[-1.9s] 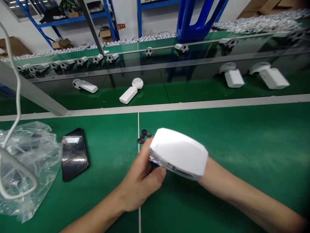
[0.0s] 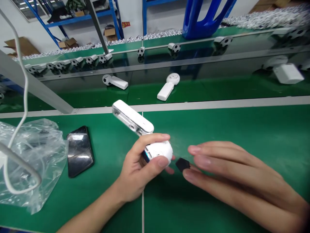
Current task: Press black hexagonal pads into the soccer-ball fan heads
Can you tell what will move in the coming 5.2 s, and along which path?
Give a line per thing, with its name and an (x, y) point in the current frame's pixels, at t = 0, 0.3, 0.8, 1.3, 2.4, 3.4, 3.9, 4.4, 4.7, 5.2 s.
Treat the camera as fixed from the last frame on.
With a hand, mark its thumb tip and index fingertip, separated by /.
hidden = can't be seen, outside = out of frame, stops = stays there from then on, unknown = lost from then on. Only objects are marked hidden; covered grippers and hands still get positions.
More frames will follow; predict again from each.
white soccer-ball handheld fan: (143, 133) (140, 130) (145, 135) (136, 131) (145, 140) (148, 144) (122, 121) (131, 138) (130, 145) (142, 154)
small black polygonal pad: (183, 164) (170, 160) (172, 168) (166, 158) (147, 139) (156, 151) hidden hidden hidden hidden
small black polygonal pad: hidden hidden hidden hidden (171, 162) (167, 166) (114, 120) (118, 121) (121, 122) (138, 128)
small black polygonal pad: (146, 141) (146, 141) (146, 141) (146, 141) (146, 141) (146, 141) (146, 141) (154, 150) (161, 147) (167, 155)
left hand: (167, 158)/(169, 140) (162, 161)/(173, 141) (171, 168)/(182, 152) (173, 164)/(168, 143) (153, 151)/(149, 128) (174, 174)/(159, 134) (133, 123)/(129, 122) (131, 123)/(129, 126) (134, 124)/(127, 125) (146, 137)/(141, 122)
right hand: (193, 179)/(191, 167) (173, 161)/(174, 153) (166, 168)/(160, 133) (164, 153)/(157, 130) (185, 176)/(172, 174) (156, 170)/(158, 132) (159, 139)/(153, 132) (155, 153)/(156, 154) (163, 147)/(156, 143) (176, 161)/(163, 162)

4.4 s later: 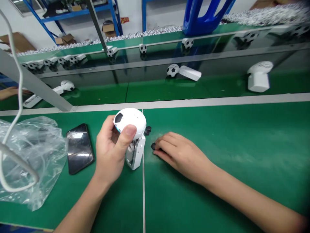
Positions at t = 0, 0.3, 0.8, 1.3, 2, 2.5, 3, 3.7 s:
white soccer-ball handheld fan: (132, 135) (130, 142) (142, 151) (155, 146) (161, 150) (161, 151) (151, 159) (144, 171)
small black polygonal pad: (119, 118) (121, 119) (138, 125) (152, 137) (160, 140) (161, 142) (147, 133) hidden
small black polygonal pad: (154, 147) (161, 144) (167, 151) (173, 161) (170, 159) (163, 155) (157, 151) (140, 121)
left hand: (132, 119)/(129, 123) (134, 120)/(127, 122) (146, 134)/(142, 119) (159, 158)/(159, 127) (168, 159)/(170, 131) (175, 167)/(176, 135) (165, 151)/(154, 125) (145, 130)/(138, 111)
right hand: (155, 150)/(156, 151) (163, 144)/(156, 140) (177, 157)/(164, 159) (184, 169)/(172, 171) (165, 163)/(170, 136) (160, 163)/(154, 136) (167, 142)/(158, 118) (165, 140)/(162, 143)

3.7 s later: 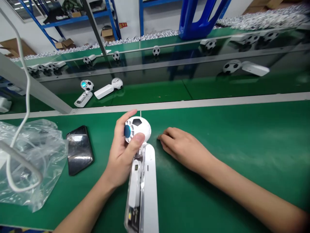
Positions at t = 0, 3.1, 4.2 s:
white soccer-ball handheld fan: (141, 168) (154, 70) hidden
right hand: (162, 140)/(160, 144) (164, 82)/(177, 85) unknown

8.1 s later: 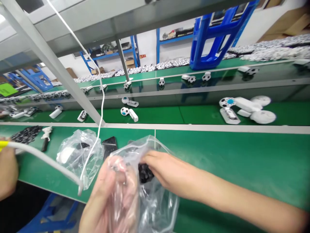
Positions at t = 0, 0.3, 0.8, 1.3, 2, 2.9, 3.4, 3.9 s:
clear plastic bag full of black pads: (143, 188) (145, 178) (147, 173) (149, 169) (149, 167) (148, 162) (135, 176) (212, 175)
left hand: (120, 164)/(126, 172) (133, 168)/(119, 147) (136, 174)/(150, 168) (138, 171)/(151, 164) (138, 171)/(151, 163) (110, 160)/(107, 136) (143, 185)/(128, 156) outside/(222, 168)
right hand: (156, 166)/(140, 162) (160, 171)/(152, 160) (159, 167)/(154, 162) (156, 160)/(153, 163) (158, 158)/(154, 164) (188, 161)/(182, 141) (138, 184)/(140, 149) unknown

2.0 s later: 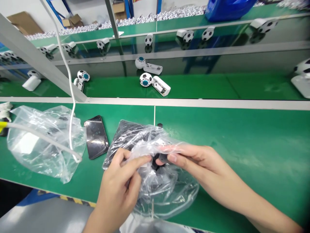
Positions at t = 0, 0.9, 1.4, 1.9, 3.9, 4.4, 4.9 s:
clear plastic bag full of black pads: (149, 167) (154, 185) (126, 184) (296, 208) (264, 174) (273, 178) (301, 184)
left hand: (132, 168)/(151, 158) (39, 211)/(47, 128) (139, 188)/(114, 153) unknown
right hand: (166, 155)/(158, 164) (220, 163)/(223, 131) (131, 198)/(134, 141) unknown

